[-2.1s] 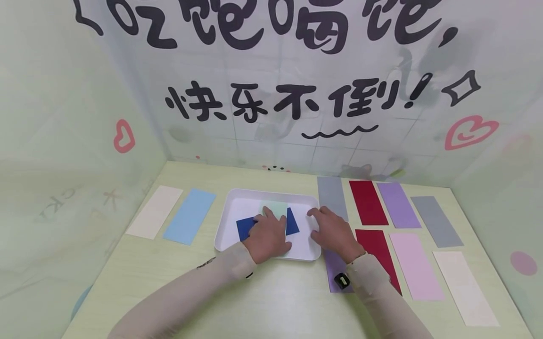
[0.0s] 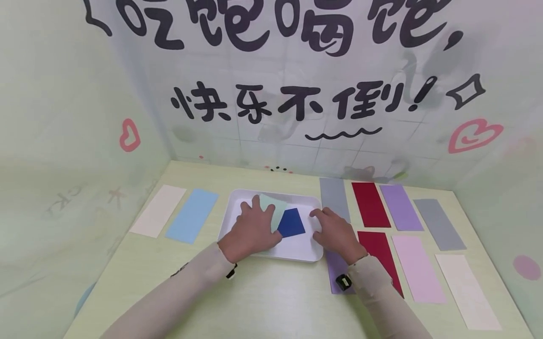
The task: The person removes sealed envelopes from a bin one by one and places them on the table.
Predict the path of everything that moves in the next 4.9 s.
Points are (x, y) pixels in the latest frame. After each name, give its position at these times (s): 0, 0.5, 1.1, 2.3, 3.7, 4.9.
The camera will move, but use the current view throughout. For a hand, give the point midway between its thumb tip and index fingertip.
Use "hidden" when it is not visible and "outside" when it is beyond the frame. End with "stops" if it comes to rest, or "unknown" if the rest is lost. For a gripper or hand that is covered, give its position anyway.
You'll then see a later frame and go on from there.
mint green envelope: (268, 213) (230, 215) (180, 234) (146, 270) (140, 273) (140, 273)
left hand: (267, 221) (229, 218) (179, 236) (148, 267) (262, 229) (260, 220)

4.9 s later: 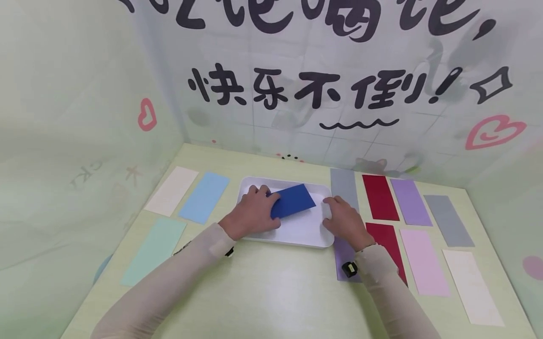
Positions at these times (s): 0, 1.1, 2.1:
dark blue envelope: (286, 202) (222, 226) (209, 259)
left hand: (271, 207) (213, 230) (204, 263)

